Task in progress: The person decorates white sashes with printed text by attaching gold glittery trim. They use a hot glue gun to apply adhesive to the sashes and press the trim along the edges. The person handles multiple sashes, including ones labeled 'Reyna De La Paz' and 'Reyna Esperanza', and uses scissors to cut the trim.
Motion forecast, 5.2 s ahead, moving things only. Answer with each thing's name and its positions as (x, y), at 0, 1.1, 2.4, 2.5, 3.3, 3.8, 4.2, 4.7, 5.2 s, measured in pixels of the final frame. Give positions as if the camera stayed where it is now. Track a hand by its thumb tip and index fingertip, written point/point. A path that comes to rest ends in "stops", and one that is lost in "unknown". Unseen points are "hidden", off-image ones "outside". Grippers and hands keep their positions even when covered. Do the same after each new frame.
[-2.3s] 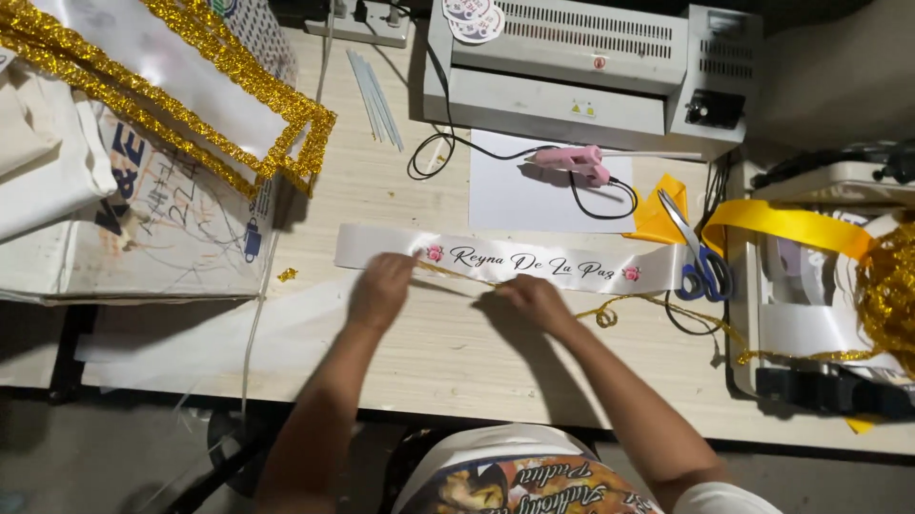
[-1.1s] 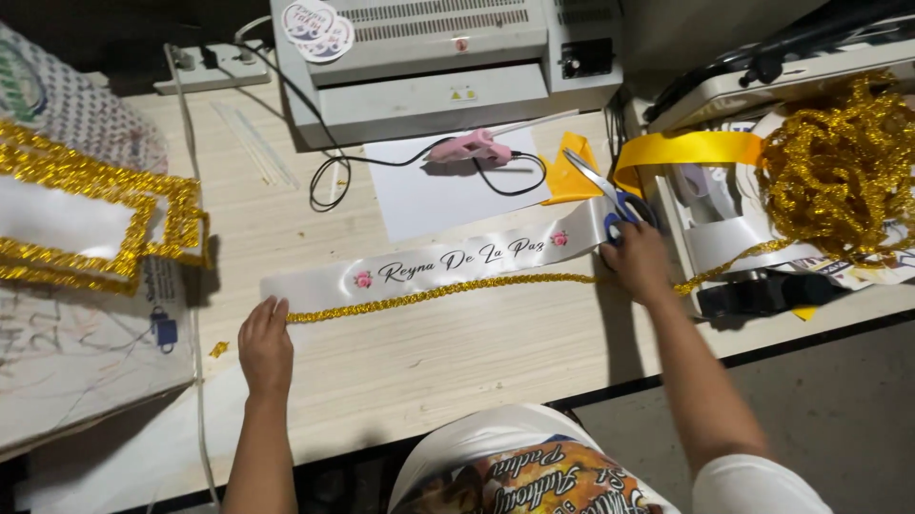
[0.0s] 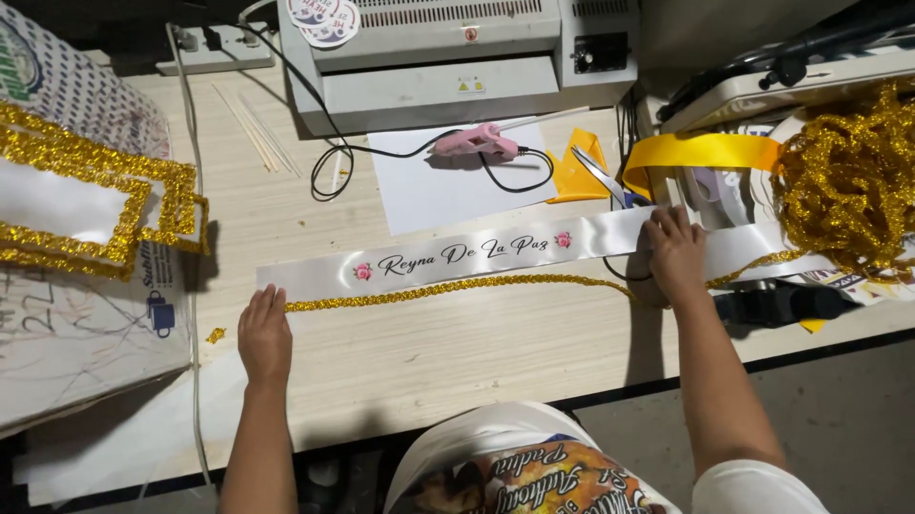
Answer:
long strip of gold glitter trim: (500, 280) (479, 280) (479, 275) (478, 274) (476, 269) (469, 270) (470, 261) stops
left hand: (279, 309)/(280, 293) (288, 301)/(290, 284) (326, 305)/(334, 297) (321, 306)/(325, 296) (288, 282)/(283, 281) (276, 302)/(273, 297) (285, 295)/(260, 284) (282, 289)/(276, 287) (278, 306)/(265, 301)
right hand: (660, 242)/(649, 222) (493, 275)/(486, 248) (366, 304)/(370, 309) (368, 304)/(370, 308) (528, 262)/(529, 264) (521, 262)/(528, 257) (514, 249)/(523, 247) (509, 252)/(520, 253) (508, 255)/(517, 256)

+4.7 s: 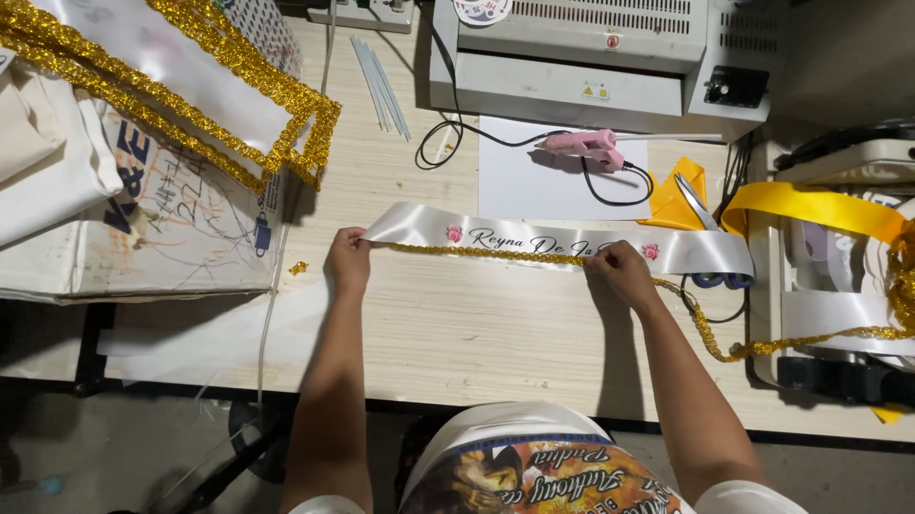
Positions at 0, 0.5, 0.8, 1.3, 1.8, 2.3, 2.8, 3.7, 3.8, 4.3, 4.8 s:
left hand: (367, 238)/(362, 234) (360, 253)/(349, 245) (351, 256)/(340, 248) (366, 231)/(365, 222) (364, 218)/(362, 220) (369, 219)/(364, 219) (364, 224)/(357, 226) (352, 226)/(345, 227) (354, 228)/(346, 229) (430, 244)/(421, 229) (426, 246)/(418, 231)
right hand: (589, 260)/(599, 263) (587, 262)/(596, 265) (585, 264)/(594, 268) (583, 265)/(591, 267) (579, 264)/(593, 267) (577, 269)/(592, 261) (578, 262)/(588, 257) (584, 273)/(595, 273) (584, 272)/(595, 269) (585, 265)/(593, 260) (523, 221)/(521, 215)

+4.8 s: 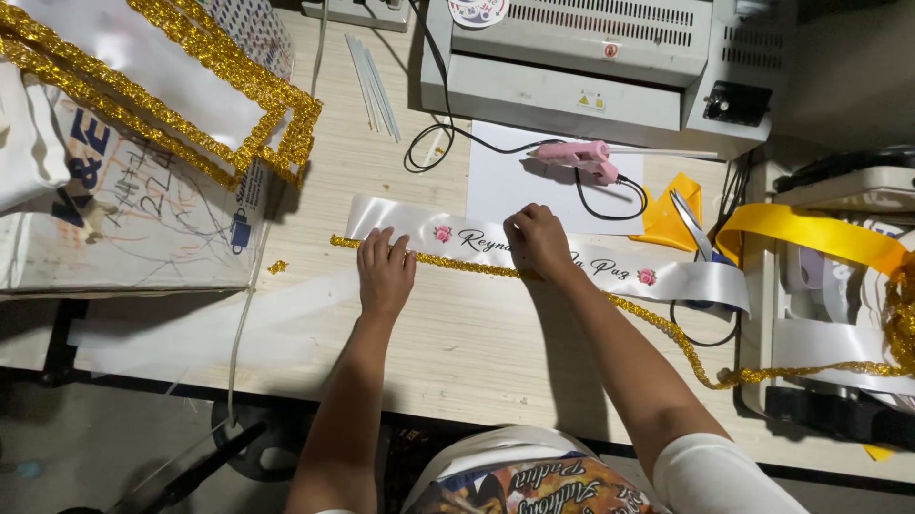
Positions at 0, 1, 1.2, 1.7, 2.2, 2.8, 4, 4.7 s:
long strip of gold glitter trim: (522, 273) (558, 267) (509, 260) (504, 269) (497, 271) (443, 262) stops
left hand: (412, 252)/(403, 237) (362, 231)/(335, 218) (367, 225)/(336, 224) (386, 258)/(384, 252) (412, 264)/(419, 245) (411, 271)/(413, 264) (416, 268)/(414, 257) (410, 277)/(407, 277)
right hand: (511, 231)/(509, 224) (503, 246)/(500, 230) (418, 246)/(408, 222) (437, 243)/(437, 237) (431, 255)/(430, 244) (409, 232)/(396, 216) (378, 222)/(376, 186) (374, 225)/(395, 192)

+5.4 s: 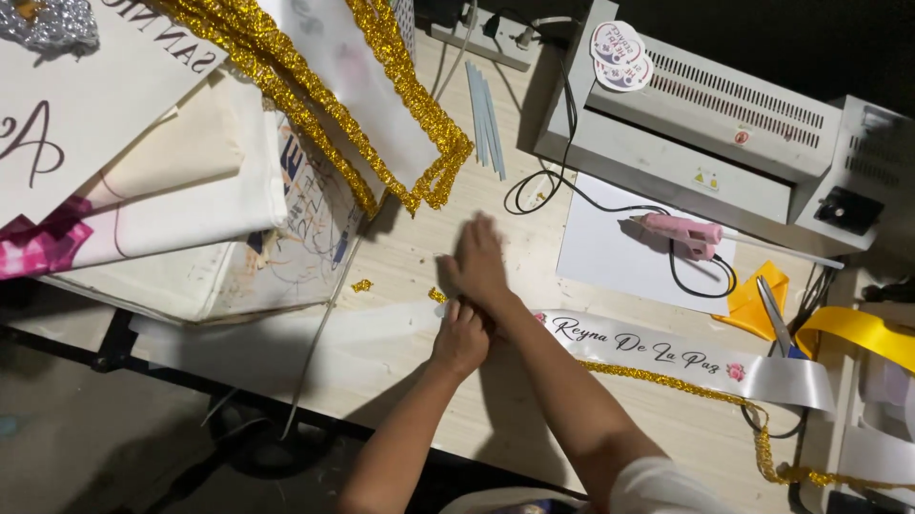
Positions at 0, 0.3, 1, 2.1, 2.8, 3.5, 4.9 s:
white satin sash printed 'Reyna De La Paz': (628, 343) (625, 340) (633, 342) (628, 334) (627, 332) (622, 335) (621, 316)
left hand: (484, 330)/(483, 324) (482, 325)/(485, 305) (489, 330)/(485, 315) (471, 274)/(458, 274) (470, 280)/(458, 267) (596, 329)/(591, 293) (595, 322)/(593, 289)
right hand: (446, 256)/(473, 223) (405, 273)/(394, 255) (434, 299)/(428, 279) (609, 326)/(621, 317) (736, 323)/(757, 312) (682, 267)/(678, 249) (692, 271)/(692, 250)

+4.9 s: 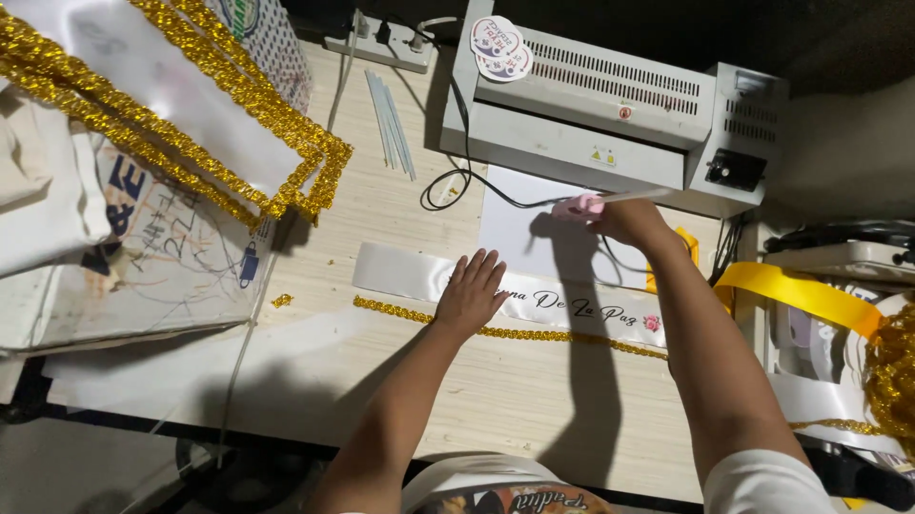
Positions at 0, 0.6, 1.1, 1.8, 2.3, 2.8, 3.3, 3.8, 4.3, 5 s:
pink hot glue gun: (579, 208) (610, 170) (646, 120) (403, 245) (377, 249) (371, 248) stops
left hand: (506, 294)/(500, 263) (508, 294)/(500, 262) (512, 292)/(501, 260) (346, 252)/(330, 243) (343, 257)/(324, 244) stops
right hand: (592, 231)/(590, 211) (605, 198)/(602, 180) (619, 161)/(609, 114) (407, 271)/(409, 259) (378, 267)/(383, 259) (372, 266)/(381, 256) stops

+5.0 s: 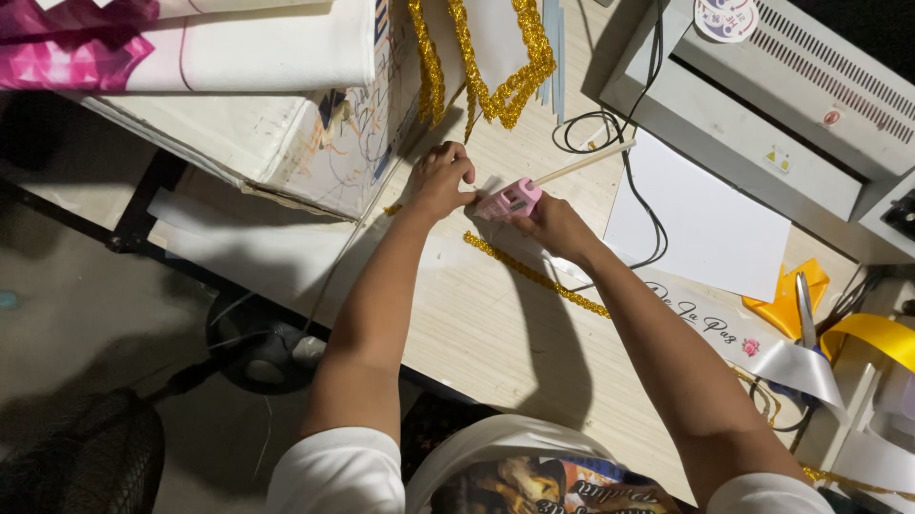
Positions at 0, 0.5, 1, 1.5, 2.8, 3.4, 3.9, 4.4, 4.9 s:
long strip of gold glitter trim: (600, 311) (600, 311) (600, 311) (600, 311) (600, 311) (600, 311) (600, 311) (600, 311) (632, 334)
pink hot glue gun: (510, 200) (519, 205) (531, 209) (546, 219) (574, 244) (806, 250) (772, 253) (781, 248) (781, 248)
left hand: (472, 197)/(464, 182) (478, 203)/(463, 184) (479, 203)/(464, 182) (480, 205)/(464, 184) (482, 205)/(467, 186) (483, 208)/(472, 189) (482, 205)/(473, 192) (486, 249)/(471, 232) (490, 263)/(482, 247)
right hand: (512, 222)/(524, 219) (518, 226)/(535, 228) (529, 230)/(541, 231) (542, 236)/(553, 239) (564, 261)/(577, 257) (769, 267)/(780, 249) (733, 267)/(743, 243) (723, 320)/(727, 304) (548, 285)/(551, 276)

